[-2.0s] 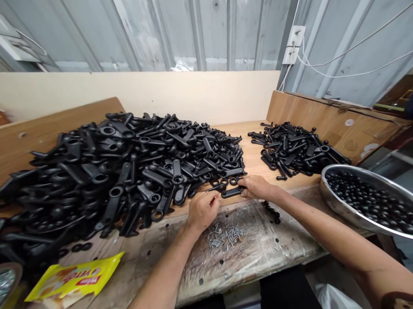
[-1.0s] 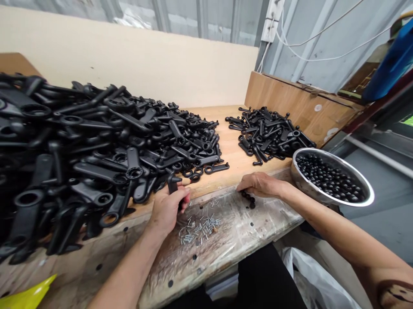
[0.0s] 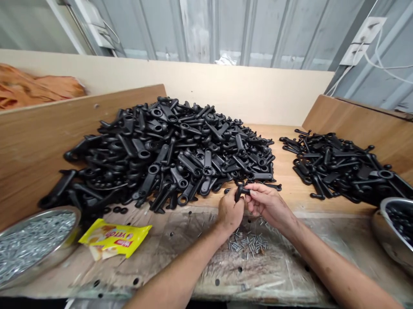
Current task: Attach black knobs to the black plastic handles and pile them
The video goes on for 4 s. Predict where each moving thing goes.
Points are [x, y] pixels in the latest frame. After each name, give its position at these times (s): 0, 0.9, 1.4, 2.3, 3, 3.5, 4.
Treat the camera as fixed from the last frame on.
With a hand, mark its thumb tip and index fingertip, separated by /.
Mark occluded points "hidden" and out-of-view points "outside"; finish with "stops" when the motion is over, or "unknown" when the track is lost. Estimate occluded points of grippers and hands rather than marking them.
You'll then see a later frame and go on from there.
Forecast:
black plastic handle: [238, 195] [254, 206] hidden hidden hidden hidden hidden
black plastic handle: hidden [241, 192] [242, 193] [241, 199] [268, 215] [259, 210] [251, 205]
black ball knob: hidden hidden hidden [309, 221] hidden hidden [263, 204]
left hand: [241, 199]/[245, 197] [254, 208]/[252, 197] [238, 197]/[237, 192] [245, 191]/[244, 198] [265, 215]/[267, 201] unknown
right hand: [251, 194]/[246, 190] [262, 200]/[263, 207] unknown

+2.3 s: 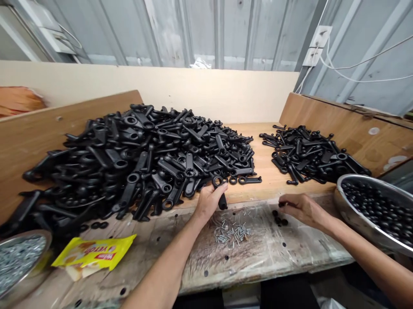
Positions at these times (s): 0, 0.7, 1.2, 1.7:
black plastic handle: [221, 194] [241, 204] [235, 201] [229, 198]
black ball knob: [282, 204] hidden hidden [240, 195]
left hand: [224, 186]/[224, 193] [238, 204]/[242, 192] unknown
right hand: [281, 208]/[282, 211] [244, 196]/[243, 196] unknown

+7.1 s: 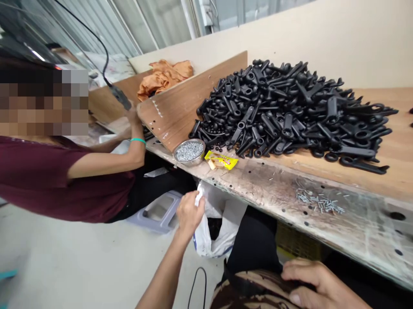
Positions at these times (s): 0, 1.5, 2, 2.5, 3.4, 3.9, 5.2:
black plastic handle: [363, 166] [363, 166] [377, 164] [363, 160] [327, 151] [335, 153] hidden
black ball knob: outside outside outside [406, 220] [347, 158] [348, 155] hidden
white woven sack: [214, 223] [232, 183] hidden hidden hidden hidden hidden
left hand: [202, 197]/[201, 193] [312, 151]/[317, 146] [364, 166]/[372, 165] [368, 164]/[363, 162] [341, 157]/[337, 159] [337, 158]/[343, 158] [326, 143]/[317, 132]
right hand: [299, 296]/[283, 276] outside outside unknown

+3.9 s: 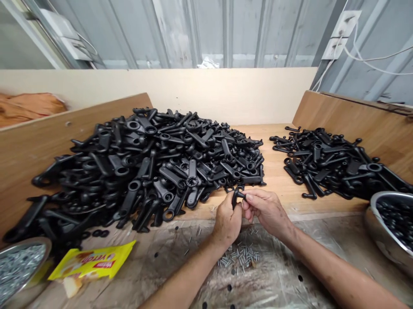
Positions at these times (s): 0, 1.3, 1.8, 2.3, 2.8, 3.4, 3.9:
black plastic handle: hidden hidden hidden hidden [264, 175] [237, 207] [244, 212]
left hand: [239, 203]/[243, 201] [227, 189]/[219, 177] [233, 197]/[234, 189] [238, 201]/[242, 198] [242, 204]/[246, 204] [250, 213]/[250, 199] [257, 219]/[254, 212]
right hand: [247, 197]/[241, 199] [268, 186]/[270, 187] [271, 180]/[267, 178] [271, 174]/[265, 163] [273, 176]/[263, 172] [256, 210]/[248, 197] [311, 262]/[305, 255]

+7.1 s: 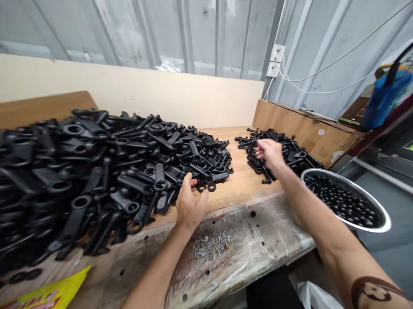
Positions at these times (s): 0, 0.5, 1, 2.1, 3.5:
black plastic handle: hidden [230, 168] [241, 176] [212, 197] [213, 200]
black ball knob: [253, 214] [253, 214] [253, 214] [237, 199] hidden
left hand: [204, 190]/[191, 173] [194, 187]/[191, 178] [204, 192]/[206, 186] [218, 204]/[219, 200] [221, 204]/[221, 202]
right hand: [258, 141]/[257, 145] [231, 173]/[227, 169] [243, 174]/[246, 178] [238, 205]/[236, 205] [219, 193]/[216, 196]

